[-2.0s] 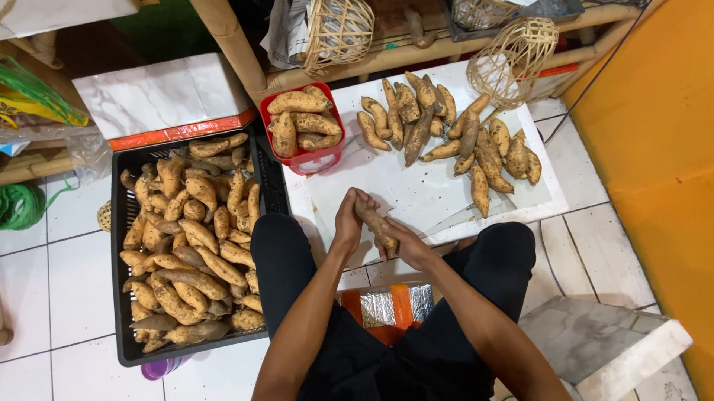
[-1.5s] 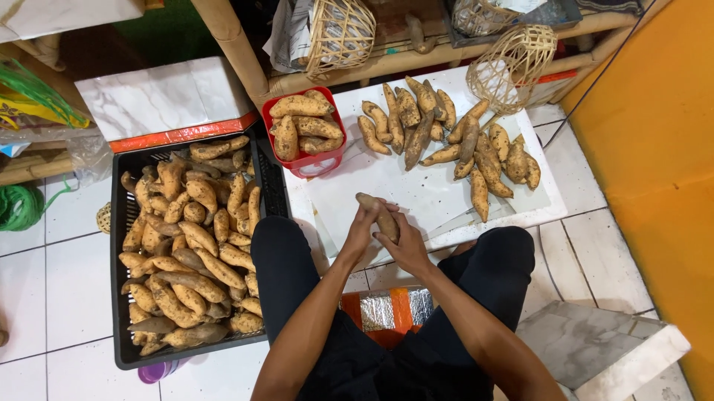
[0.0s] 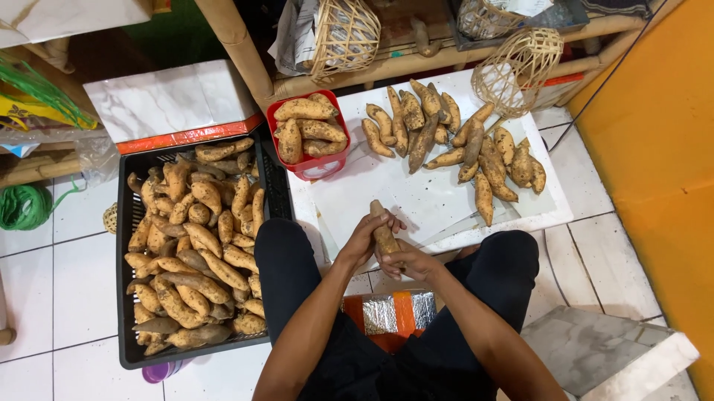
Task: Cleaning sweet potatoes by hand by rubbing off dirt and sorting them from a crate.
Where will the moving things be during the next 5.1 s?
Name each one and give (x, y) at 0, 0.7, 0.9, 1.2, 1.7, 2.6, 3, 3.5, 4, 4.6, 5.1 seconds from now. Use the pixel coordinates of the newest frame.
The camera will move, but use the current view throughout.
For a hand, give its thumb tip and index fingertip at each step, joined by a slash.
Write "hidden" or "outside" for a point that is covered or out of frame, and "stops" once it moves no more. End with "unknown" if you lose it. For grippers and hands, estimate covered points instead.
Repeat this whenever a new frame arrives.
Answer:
elongated brown sweet potato: (384, 234) (383, 225) (384, 222) (388, 220) (380, 231) (379, 231) (379, 230) (381, 229) (381, 216) (389, 225) (388, 232)
left hand: (387, 214)/(390, 223) (393, 214)/(392, 218) (389, 212)/(382, 207) (390, 214)/(391, 211) (375, 203)/(379, 210) (366, 200)/(378, 216) (357, 199)/(377, 217) (360, 200)/(384, 209) (382, 211)/(374, 192) (381, 208)/(383, 191) (382, 217)/(389, 199)
right hand: (379, 260)/(387, 264) (377, 252)/(384, 244) (390, 245)/(395, 233) (383, 243)/(389, 237) (386, 232)/(380, 253) (389, 231)/(384, 249) (390, 233)/(392, 250) (391, 230)/(395, 251) (381, 227)/(383, 230) (391, 224)/(385, 241) (382, 240)/(381, 252)

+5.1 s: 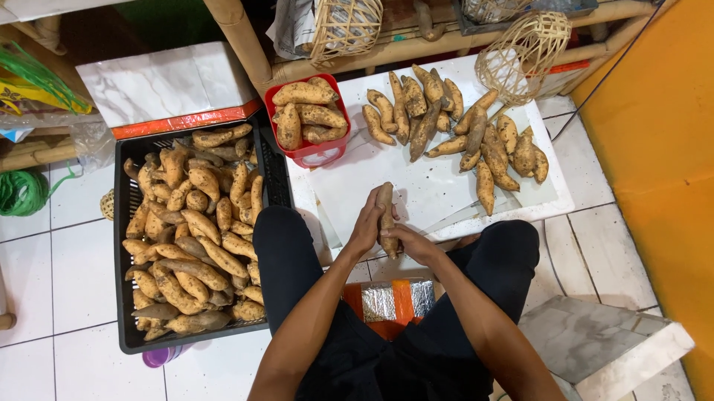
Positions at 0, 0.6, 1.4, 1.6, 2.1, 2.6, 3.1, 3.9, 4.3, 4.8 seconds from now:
elongated brown sweet potato: (387, 221) (377, 223) (380, 219) (386, 212) (384, 213) (385, 210) (374, 213) (378, 231) (379, 229) (377, 222)
left hand: (381, 205)/(389, 187) (359, 187)/(365, 182) (360, 187)/(372, 193) (390, 199)/(395, 199) (377, 189)/(387, 190) (393, 187)/(385, 186) (374, 191)/(380, 199) (377, 196)/(371, 215) (383, 200)/(373, 220) (375, 192)/(373, 210)
right hand: (381, 229)/(380, 241) (377, 226)/(379, 245) (380, 217)/(383, 232) (392, 209)/(392, 235) (394, 201)/(396, 243) (378, 225)/(372, 230) (372, 233)/(377, 243) (367, 247)/(372, 250) (374, 250)/(375, 244) (374, 246)/(379, 237)

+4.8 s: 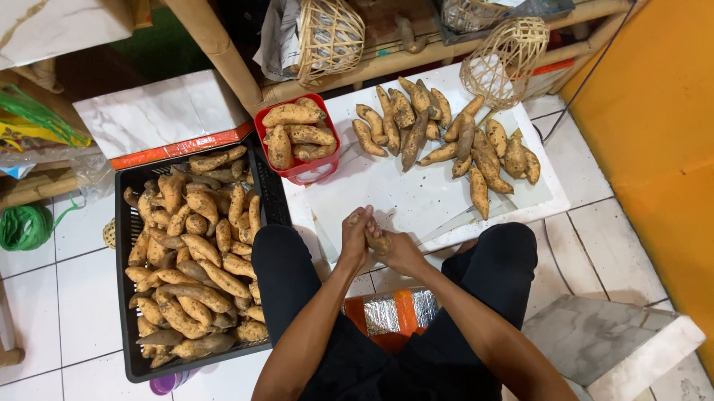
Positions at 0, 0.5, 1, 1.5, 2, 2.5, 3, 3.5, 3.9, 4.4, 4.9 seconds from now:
elongated brown sweet potato: (374, 235) (376, 254) (369, 236) (379, 222) (375, 220) (379, 229) (382, 231) (391, 229) (369, 222) (366, 224) (373, 221)
left hand: (369, 205)/(368, 223) (388, 230)/(374, 248) (347, 202)/(355, 219) (410, 236)/(408, 231) (398, 219)/(391, 217) (409, 243)/(405, 232) (412, 233)/(401, 232) (401, 232)/(396, 218) (382, 221)/(369, 208) (353, 200)/(370, 208) (379, 216)/(384, 228)
right hand: (373, 259)/(377, 249) (370, 285)/(379, 281) (374, 253)/(382, 243) (378, 260)/(393, 255) (382, 241)/(389, 249) (386, 242)/(383, 234) (376, 245)/(374, 232) (381, 232)/(387, 223) (374, 247)/(377, 256) (366, 258)/(387, 269) (376, 258)/(392, 269)

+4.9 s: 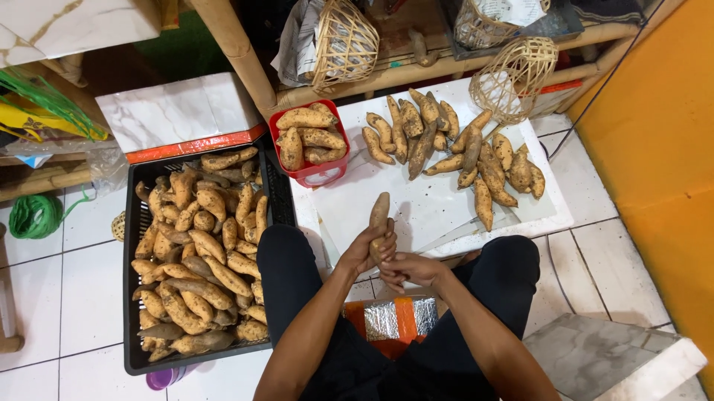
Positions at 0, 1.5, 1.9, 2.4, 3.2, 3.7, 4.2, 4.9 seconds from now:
elongated brown sweet potato: (378, 226) (366, 226) (378, 237) (382, 240) (389, 241) (386, 228) (383, 225) (386, 231)
left hand: (385, 222)/(389, 234) (347, 201)/(371, 209) (373, 207)/(383, 208) (387, 215)/(386, 226) (398, 224)/(405, 228) (391, 220)/(396, 222) (391, 220)/(384, 216) (393, 231)/(391, 214)
right hand: (380, 263)/(395, 274) (381, 234)/(374, 250) (373, 253)/(374, 259) (376, 266)/(380, 266) (377, 270)/(384, 267) (379, 254)/(387, 256) (396, 243)/(398, 234) (381, 261)/(381, 252)

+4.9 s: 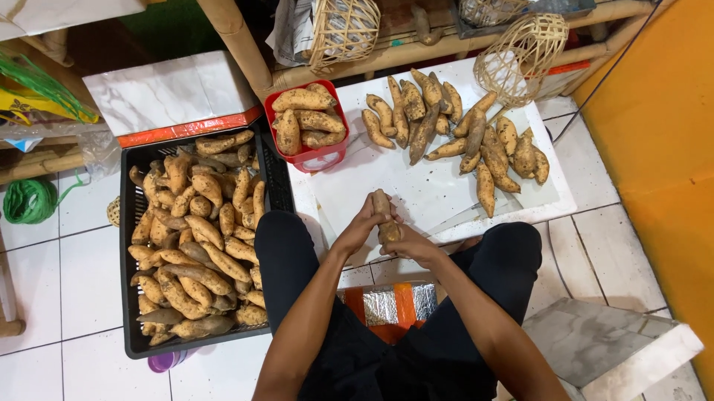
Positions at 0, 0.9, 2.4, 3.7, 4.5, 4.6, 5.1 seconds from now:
left hand: (393, 219)/(391, 201) (381, 199)/(386, 207) (381, 202)/(381, 191) (380, 200)/(386, 203) (370, 197)/(379, 197) (365, 195)/(381, 198) (384, 202)/(383, 191)
right hand: (380, 249)/(381, 240) (379, 240)/(386, 230) (383, 225)/(379, 222) (388, 225)/(380, 232) (383, 206)/(383, 244) (378, 214)/(378, 234) (386, 218)/(387, 241)

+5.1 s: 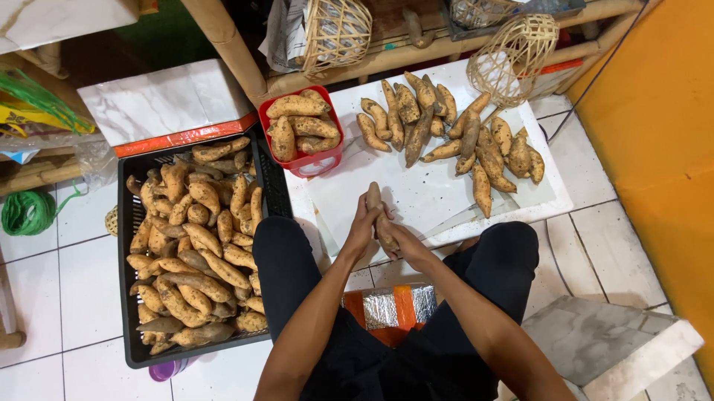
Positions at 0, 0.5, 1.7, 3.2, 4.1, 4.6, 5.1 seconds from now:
elongated brown sweet potato: (380, 218) (382, 222) (381, 210) (363, 201) (370, 226) (369, 219) (370, 229)
left hand: (379, 205)/(378, 193) (375, 201)/(382, 204) (388, 207)/(387, 200) (348, 188)/(367, 193) (356, 192)/(367, 191) (349, 191)/(364, 195) (356, 194)/(370, 206)
right hand: (381, 220)/(383, 243) (381, 212)/(382, 240) (387, 207)/(379, 220) (378, 220)/(384, 236) (376, 231)/(368, 242) (368, 241)/(376, 229) (365, 241)/(365, 241)

